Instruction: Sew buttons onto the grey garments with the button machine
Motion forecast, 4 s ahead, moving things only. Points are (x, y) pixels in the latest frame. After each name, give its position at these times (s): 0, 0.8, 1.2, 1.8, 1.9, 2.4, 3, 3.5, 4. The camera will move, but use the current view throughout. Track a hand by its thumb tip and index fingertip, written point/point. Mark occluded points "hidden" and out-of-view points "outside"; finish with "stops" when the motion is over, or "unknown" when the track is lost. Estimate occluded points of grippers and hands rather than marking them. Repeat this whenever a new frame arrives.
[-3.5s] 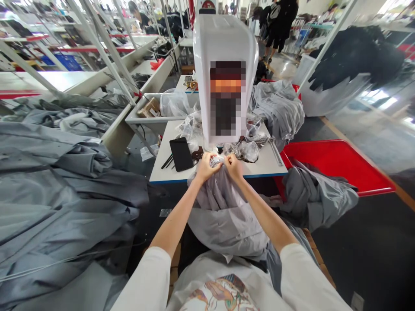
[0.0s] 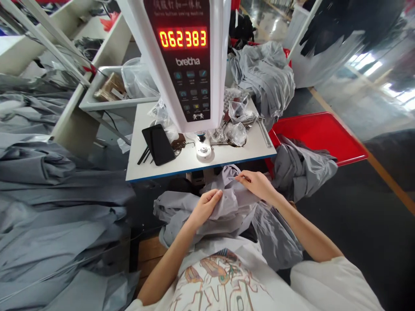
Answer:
grey garment: (217, 214) (218, 209) (218, 205) (218, 207) (211, 214) (216, 211) (225, 206) (219, 206) (207, 210)
left hand: (223, 193)/(221, 203) (216, 208)/(211, 219) (218, 206)/(212, 216) (222, 205)/(215, 214) (220, 203)/(212, 214) (219, 206)/(213, 216) (218, 203)/(213, 212) (215, 190)/(206, 200) (202, 166)/(196, 177)
right hand: (237, 178)/(239, 182) (236, 122)/(237, 121) (242, 114)/(237, 115) (220, 141)/(218, 138) (212, 145)/(211, 139) (203, 149)/(203, 144) (204, 149)/(204, 144) (209, 155)/(201, 151) (210, 164)/(210, 175)

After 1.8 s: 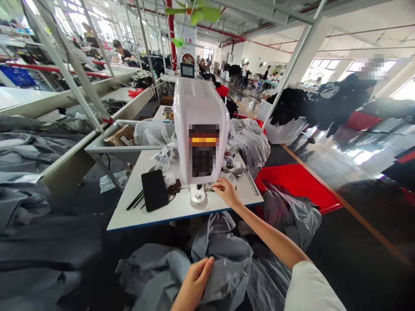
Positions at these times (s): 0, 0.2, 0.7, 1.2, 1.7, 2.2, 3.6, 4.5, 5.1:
grey garment: (211, 263) (203, 273) (208, 269) (218, 262) (212, 262) (199, 267) (192, 253) (193, 256) (192, 257)
left hand: (215, 260)/(207, 274) (214, 258)/(204, 274) (212, 262)/(204, 278) (211, 257)/(204, 272) (210, 241)/(198, 254) (199, 213)/(191, 225) (194, 189)/(193, 198) (199, 197)/(199, 193) (199, 196)/(198, 194)
right hand: (214, 187)/(213, 184) (207, 192)/(206, 186) (198, 195)/(199, 190) (200, 195)/(200, 190) (203, 201)/(197, 196) (205, 211)/(204, 222) (201, 190)/(204, 194) (229, 186)/(228, 189) (231, 184)/(230, 186)

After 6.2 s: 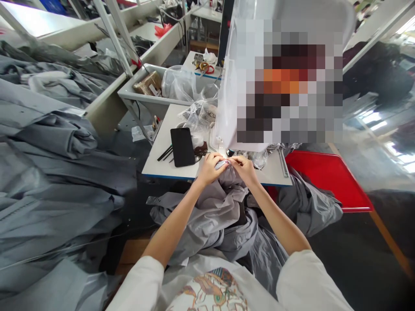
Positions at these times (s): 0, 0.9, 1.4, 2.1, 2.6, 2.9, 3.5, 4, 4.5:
right hand: (230, 160)/(227, 161) (226, 161)/(222, 162) (227, 164)/(222, 161) (226, 163)/(222, 158) (229, 166)/(220, 161) (229, 171)/(221, 162) (234, 166)/(226, 163) unknown

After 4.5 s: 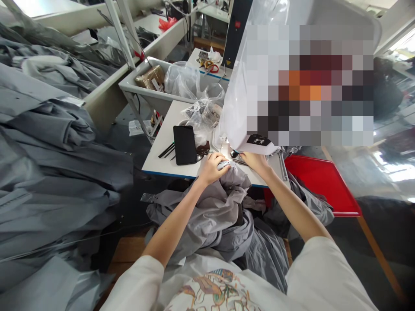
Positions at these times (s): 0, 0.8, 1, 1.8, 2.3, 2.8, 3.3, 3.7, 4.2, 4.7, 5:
grey garment: (213, 216) (213, 215) (213, 215) (211, 219) (211, 219) (213, 219) (213, 223) (210, 223) (213, 225) (212, 218) (215, 218)
left hand: (228, 166)/(228, 162) (228, 166)/(228, 162) (229, 166)/(228, 162) (229, 166)/(227, 162) (228, 166)/(228, 162) (228, 167)/(227, 162) (229, 167)/(227, 162) (229, 167)/(227, 163) (229, 167)/(227, 164) (225, 164)/(221, 162) (223, 156)/(217, 163)

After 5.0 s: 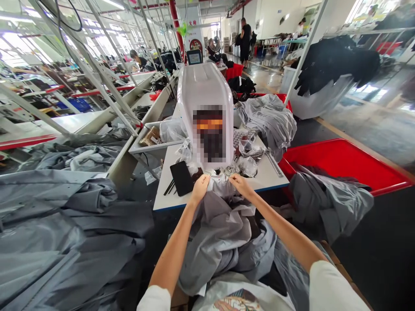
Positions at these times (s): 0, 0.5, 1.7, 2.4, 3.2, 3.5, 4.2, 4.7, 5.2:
grey garment: (219, 233) (220, 231) (226, 240) (226, 241) (228, 238) (226, 235) (217, 239) (214, 239) (224, 233)
left hand: (210, 176)/(208, 183) (210, 184)/(210, 190) (230, 213)/(225, 220) (214, 217)/(205, 232) (219, 212)/(212, 226) (217, 213)/(212, 226) (211, 216)/(207, 230) (207, 200)/(203, 214) (215, 179)/(213, 187)
right hand: (230, 179)/(231, 183) (225, 180)/(226, 185) (236, 202)/(237, 207) unknown

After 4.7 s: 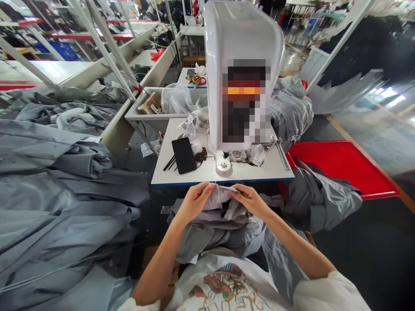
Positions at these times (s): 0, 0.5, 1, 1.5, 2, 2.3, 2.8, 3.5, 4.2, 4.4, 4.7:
grey garment: (217, 223) (224, 217) (222, 214) stops
left hand: (214, 184)/(207, 197) (222, 163)/(218, 170) (220, 161)/(217, 165) (220, 162)/(222, 159) (225, 166)/(224, 163) stops
right hand: (229, 194)/(228, 198) (228, 163)/(230, 165) (227, 160)/(228, 162) (228, 160)/(229, 163) (245, 167)/(243, 167) (259, 156)/(255, 156) (258, 157)/(253, 158) (257, 160)/(256, 162) stops

